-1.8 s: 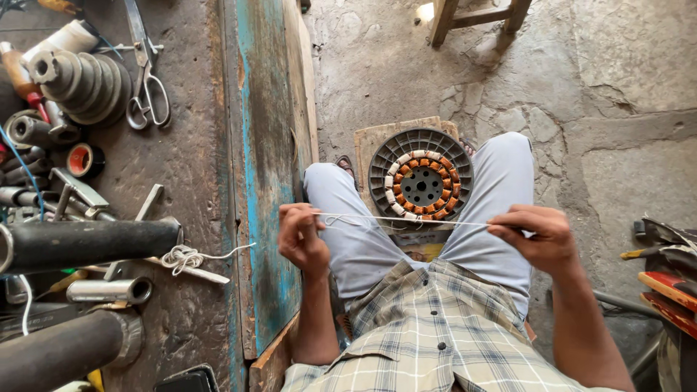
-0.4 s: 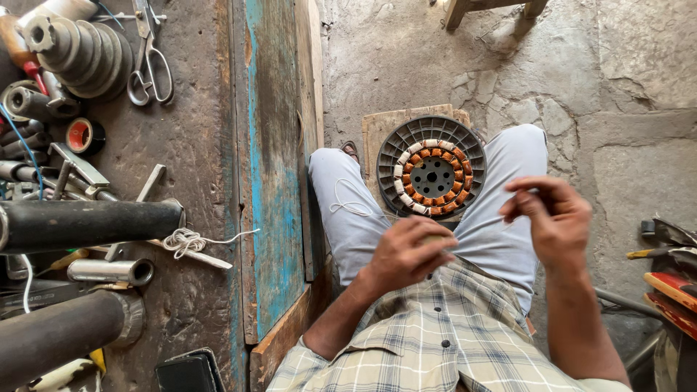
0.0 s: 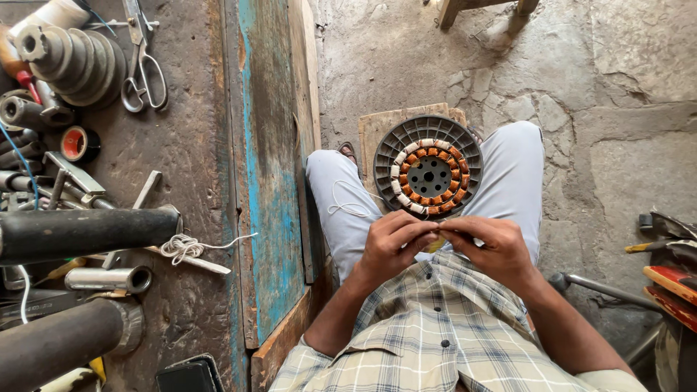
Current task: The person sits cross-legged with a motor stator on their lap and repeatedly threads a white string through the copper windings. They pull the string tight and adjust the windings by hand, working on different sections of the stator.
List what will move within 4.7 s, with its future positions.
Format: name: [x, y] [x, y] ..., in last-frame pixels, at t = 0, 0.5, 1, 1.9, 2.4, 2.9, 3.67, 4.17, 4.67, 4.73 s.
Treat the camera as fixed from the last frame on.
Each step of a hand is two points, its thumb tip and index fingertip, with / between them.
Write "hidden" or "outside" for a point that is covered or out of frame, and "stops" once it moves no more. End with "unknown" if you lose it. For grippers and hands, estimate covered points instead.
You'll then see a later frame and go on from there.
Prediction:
white string: [365, 211] [356, 205] [354, 204] [351, 207] [351, 215] [387, 231] [427, 222] [474, 220] [531, 213] [511, 215]
left hand: [436, 237]/[435, 223] [418, 216]/[419, 208] [410, 214]/[408, 209] [428, 227]/[424, 213] [433, 241]/[433, 232] [452, 292]/[456, 286] [427, 235]/[437, 235] [429, 239]/[435, 236] stops
right hand: [448, 236]/[446, 224] [450, 226]/[456, 216] [464, 207]/[472, 206] [443, 191]/[442, 185] [438, 207]/[441, 192] [435, 306]/[421, 260] [491, 236]/[485, 215] [533, 202]/[544, 173] unknown

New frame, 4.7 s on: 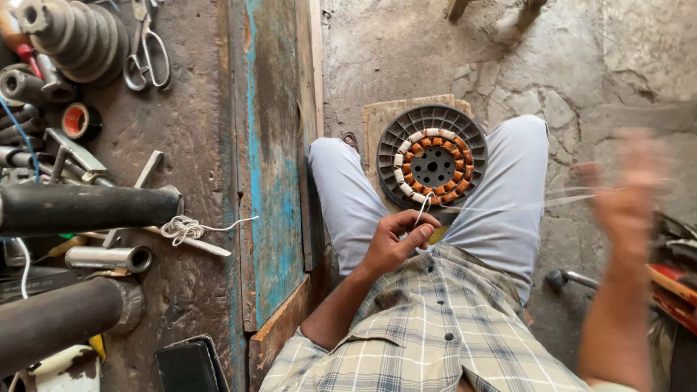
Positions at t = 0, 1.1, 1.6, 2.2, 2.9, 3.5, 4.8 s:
white string: [512, 207] [466, 193] [461, 191] [444, 178] [446, 189] [529, 208] [433, 227]
left hand: [429, 230]/[436, 226] [429, 204]/[431, 190] [430, 212]/[430, 203] [428, 209]/[424, 197] [434, 218]/[427, 201] stops
right hand: [562, 179]/[592, 144] [448, 224]/[453, 220] [442, 222]/[445, 220] [434, 198]/[437, 198] [436, 187]/[452, 169] [593, 204]/[586, 209] [429, 268]/[427, 274]

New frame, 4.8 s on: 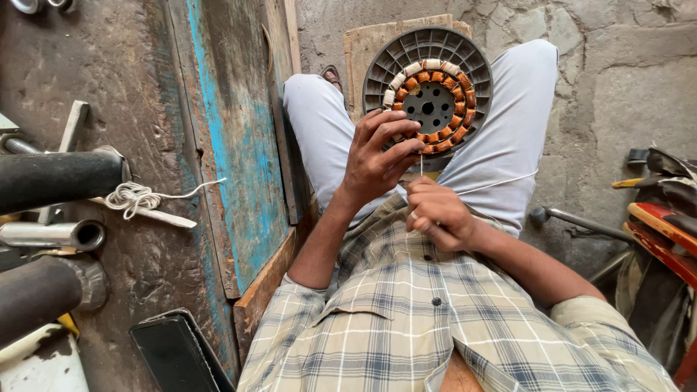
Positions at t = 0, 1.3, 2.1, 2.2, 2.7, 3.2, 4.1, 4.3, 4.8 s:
white string: [423, 176] [413, 175] [405, 155] [400, 137] [384, 136] [389, 158] [320, 133] [323, 134] [326, 133]
left hand: [422, 160]/[420, 145] [423, 230]/[425, 201] [312, 146]/[329, 155] [295, 129]/[300, 129] [301, 129]/[305, 129] [369, 162]/[375, 162] [414, 193]/[409, 158] [426, 196]/[426, 174] [424, 212]/[427, 197]
right hand: [418, 221]/[415, 226] [437, 210]/[438, 203] [493, 163]/[497, 157] [510, 142]/[515, 137] [477, 153]/[483, 146] [457, 168]/[463, 159] [440, 185]/[442, 174] [433, 186]/[436, 175] [467, 153]/[464, 139]

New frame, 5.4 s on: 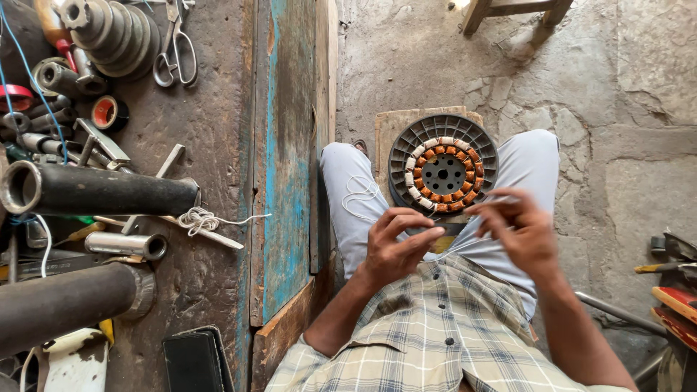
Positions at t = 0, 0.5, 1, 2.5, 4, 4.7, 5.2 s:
white string: [365, 198] [364, 194] [364, 191] [366, 189] [425, 207] [433, 212] [519, 241]
left hand: [440, 242]/[442, 231] [442, 229]/[442, 217] [436, 217]/[432, 213] [430, 216]/[426, 205] [418, 221]/[430, 224] [431, 232]/[439, 232] [422, 236]/[429, 237]
right hand: [491, 212]/[499, 195] [458, 239]/[454, 230] [461, 223]/[467, 215] [457, 192]/[463, 188] unknown

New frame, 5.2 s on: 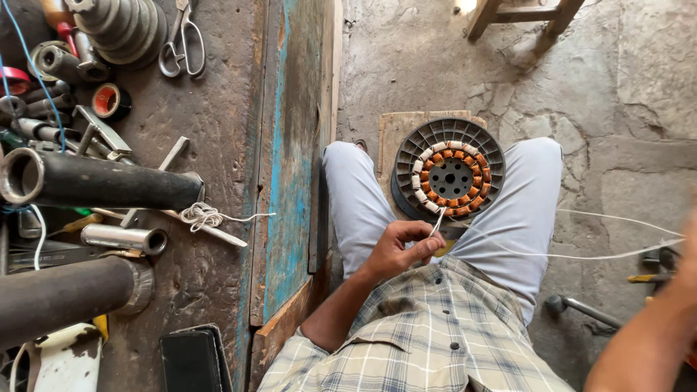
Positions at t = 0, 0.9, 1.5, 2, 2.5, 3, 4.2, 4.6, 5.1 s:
white string: [534, 254] [461, 203] [451, 188] [447, 188] [447, 181] [537, 217] [434, 234] [452, 268] [521, 261]
left hand: [437, 244]/[443, 245] [443, 211]/[445, 200] [435, 225]/[432, 212] [441, 234]/[440, 219] [442, 224]/[439, 207] [441, 220]/[439, 207] [426, 217]/[436, 212] [430, 222]/[441, 212] [442, 265]/[442, 261]

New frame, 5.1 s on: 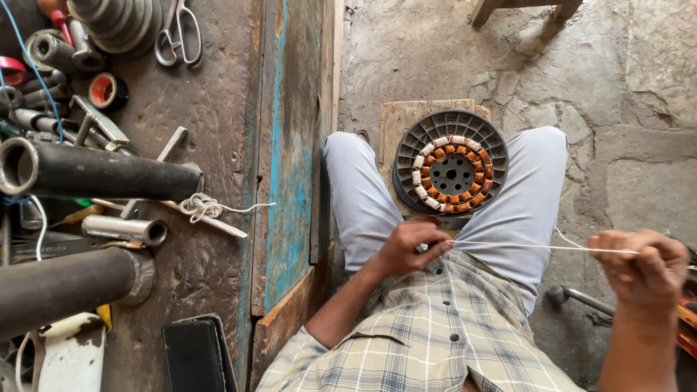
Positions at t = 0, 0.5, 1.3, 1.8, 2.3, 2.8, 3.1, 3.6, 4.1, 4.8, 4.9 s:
white string: [534, 246] [481, 237] [452, 186] [427, 179] [440, 192] [427, 201] [436, 194] [363, 194] [356, 184] [346, 183] [346, 184]
left hand: [453, 251]/[452, 247] [398, 213]/[403, 219] [378, 185]/[362, 173] [329, 174]/[333, 171] [380, 192]/[389, 198] [422, 207]/[423, 201] [358, 185]/[369, 190] [422, 261]/[428, 252] [430, 221]/[435, 206] [431, 221]/[431, 214] [432, 221]/[431, 213]
right hand: [646, 253]/[621, 259] [585, 247]/[577, 242] [503, 204]/[511, 200] [521, 190]/[528, 182] [503, 197]/[511, 187] [462, 209]/[467, 199] [517, 200]/[521, 189] [539, 189]/[534, 179] [458, 242]/[450, 226] [480, 215]/[462, 210] [476, 213]/[468, 202]

